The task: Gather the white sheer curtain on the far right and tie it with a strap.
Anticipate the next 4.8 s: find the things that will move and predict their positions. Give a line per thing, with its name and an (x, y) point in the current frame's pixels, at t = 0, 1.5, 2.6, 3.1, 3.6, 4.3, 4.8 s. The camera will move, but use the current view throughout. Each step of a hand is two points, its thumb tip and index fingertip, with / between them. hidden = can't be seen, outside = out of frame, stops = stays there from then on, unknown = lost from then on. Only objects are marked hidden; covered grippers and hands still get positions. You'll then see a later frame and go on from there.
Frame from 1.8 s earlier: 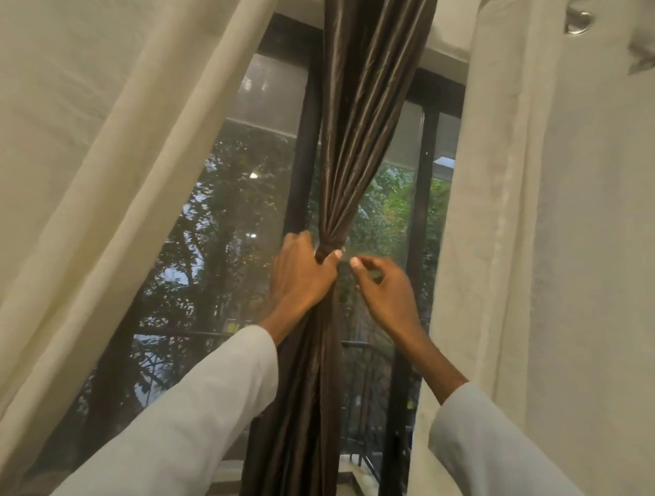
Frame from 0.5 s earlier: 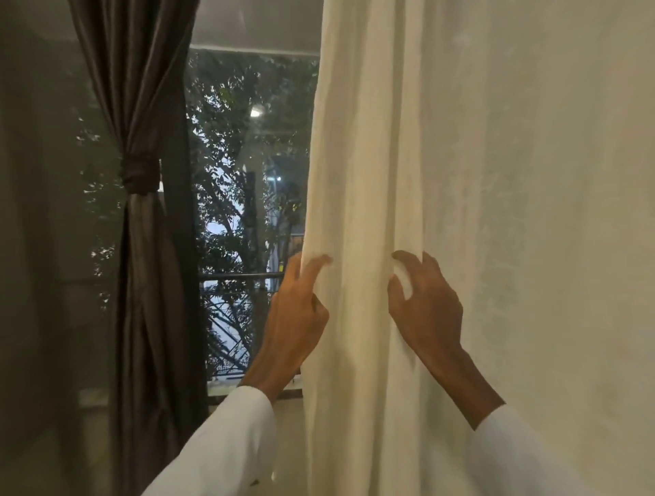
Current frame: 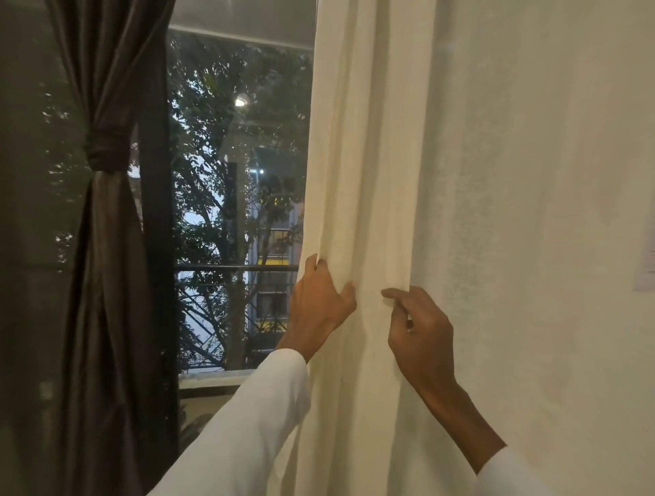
white sheer curtain: (420, 245) (434, 258) (461, 272) (472, 277) (427, 273) (460, 286) (437, 255)
left hand: (352, 282)/(325, 264) (370, 301)/(350, 297) (393, 316)/(373, 305) (370, 316)/(365, 301) (374, 332)/(343, 286) (368, 354)/(363, 331) (373, 348)/(369, 331)
right hand: (404, 305)/(387, 292) (348, 340)/(349, 332) (390, 341)/(389, 345) (505, 319)/(543, 317) (440, 331)/(434, 326) (486, 310)/(522, 298) (472, 262)/(482, 262)

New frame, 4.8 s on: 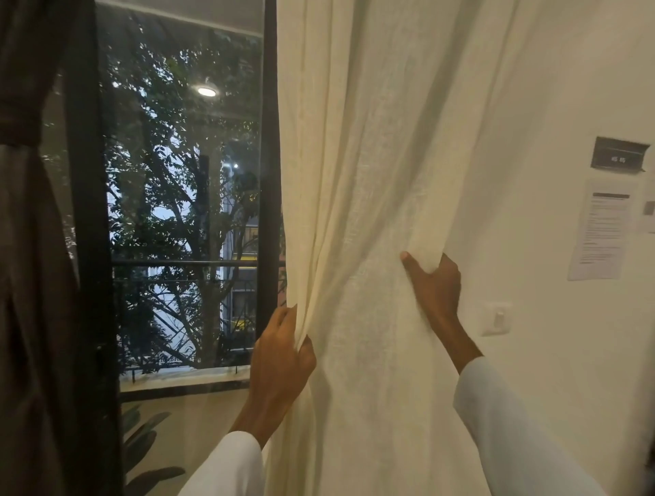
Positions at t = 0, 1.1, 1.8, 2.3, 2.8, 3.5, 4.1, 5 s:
white sheer curtain: (368, 240) (301, 243) (345, 260) (346, 257) (342, 264) (331, 278) (324, 288) (319, 289)
white fabric strap: (417, 425) (417, 425) (417, 425) (417, 425) (417, 425) (417, 425) (334, 471) (335, 427)
left hand: (306, 334)/(303, 317) (247, 324)/(229, 272) (291, 337)/(300, 323) (309, 327)/(311, 312) (306, 323)/(301, 294) (328, 387)/(320, 367) (327, 387)/(308, 365) (323, 387)/(317, 374)
right hand: (406, 248)/(419, 250) (322, 285)/(320, 282) (365, 336)/(365, 314) (338, 345)/(344, 320) (363, 348)/(390, 322) (326, 379)/(325, 369) (331, 426)/(326, 403) (325, 402)/(313, 397)

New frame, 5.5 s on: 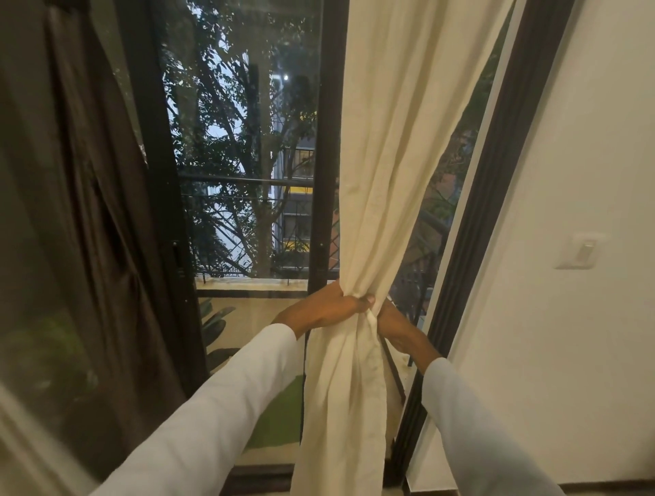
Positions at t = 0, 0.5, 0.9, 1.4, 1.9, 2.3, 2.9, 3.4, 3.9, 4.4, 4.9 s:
white fabric strap: (372, 315) (374, 315) (373, 317) (319, 357) (335, 364) (357, 383) (384, 341) (364, 349) (360, 349) (350, 358) (342, 379)
left hand: (378, 297)/(366, 282) (378, 296)/(358, 287) (374, 293)/(348, 296) (367, 292)/(356, 290) (356, 294)/(350, 292) (361, 289)/(352, 281) (373, 305)/(356, 276) (379, 341)/(377, 317) (371, 340)/(373, 313) (375, 334)/(364, 320) (365, 324)/(357, 319)
right hand: (355, 305)/(352, 292) (356, 314)/(350, 312) (373, 311)/(372, 306) (292, 366)/(332, 350) (317, 374)/(332, 364) (345, 383)/(346, 377) (406, 328)/(403, 329) (362, 338)/(354, 334) (359, 335)/(354, 330) (353, 342)/(348, 332) (320, 380)/(343, 367)

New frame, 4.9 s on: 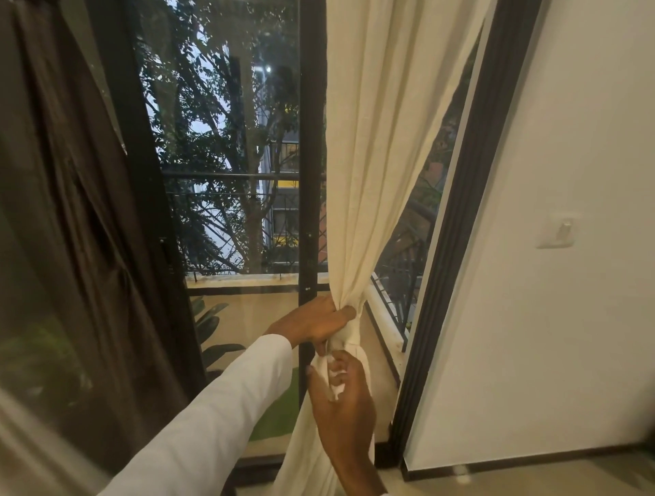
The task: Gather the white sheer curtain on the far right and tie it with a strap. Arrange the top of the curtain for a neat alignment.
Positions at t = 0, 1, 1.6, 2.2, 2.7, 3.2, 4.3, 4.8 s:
white sheer curtain: (368, 189) (363, 184) (369, 185) (379, 186) (382, 176) (347, 36) stops
white fabric strap: (333, 363) (354, 335) (347, 334) (352, 331) (358, 299) (310, 269) hidden hidden
left hand: (354, 310)/(347, 306) (351, 322)/(351, 295) (355, 322)/(354, 295) (370, 309)/(353, 285) (368, 288)/(352, 261) (198, 98)/(150, 46) unknown
right hand: (312, 365)/(334, 352) (374, 317)/(370, 313) (365, 315)/(362, 303) (367, 305)/(365, 297) (373, 274)/(377, 263) (205, 97)/(228, 63) unknown

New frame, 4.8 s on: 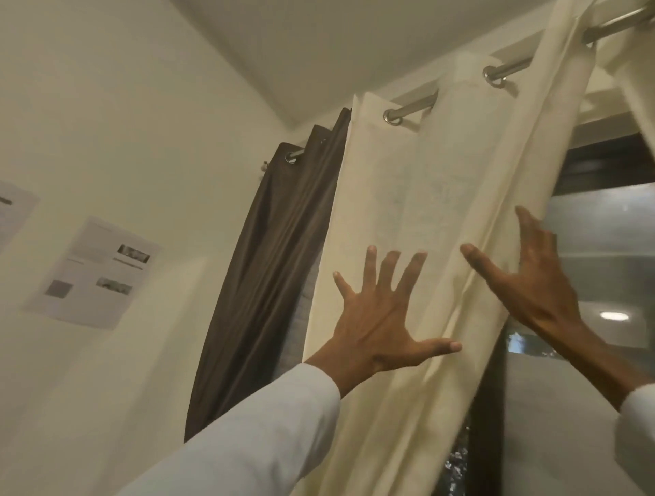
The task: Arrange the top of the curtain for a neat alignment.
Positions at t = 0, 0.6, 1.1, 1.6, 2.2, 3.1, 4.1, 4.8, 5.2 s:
white sheer curtain: (425, 266) (322, 265) (239, 266) (226, 264) (227, 260) hidden hidden hidden hidden
dark brown curtain: (261, 286) (227, 267) (203, 250) (191, 248) (192, 259) hidden hidden hidden hidden
left hand: (456, 339)/(424, 249) (289, 285)/(300, 269) (211, 290)/(215, 279) (210, 283)/(213, 272) (230, 282)/(231, 263) (613, 315)/(569, 251) unknown
right hand: (468, 249)/(518, 205) (293, 243)/(303, 242) (218, 259)/(229, 252) (208, 262)/(227, 247) (227, 261)/(242, 250) outside unknown

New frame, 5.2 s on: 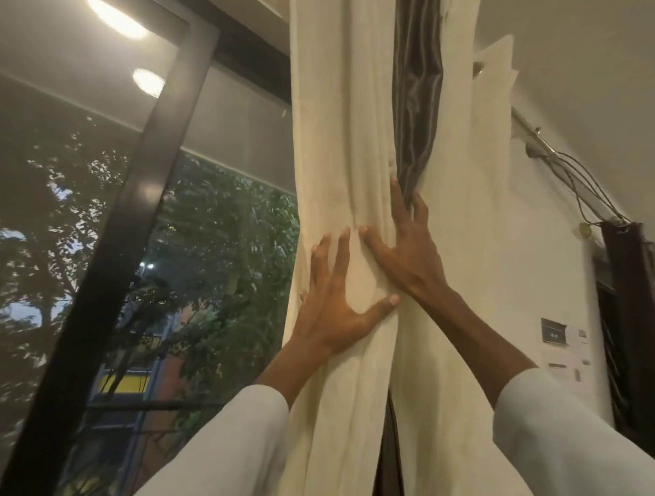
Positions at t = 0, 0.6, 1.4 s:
white sheer curtain: (455, 266) (493, 262) (569, 277)
white sheer curtain: (343, 256) (439, 257) (539, 265)
dark brown satin curtain: (416, 123) (483, 165) (564, 225)
left hand: (400, 298)/(346, 226) (460, 288)/(455, 255) unknown
right hand: (363, 224)/(397, 173) (444, 258)/(450, 220) (551, 302)/(553, 279)

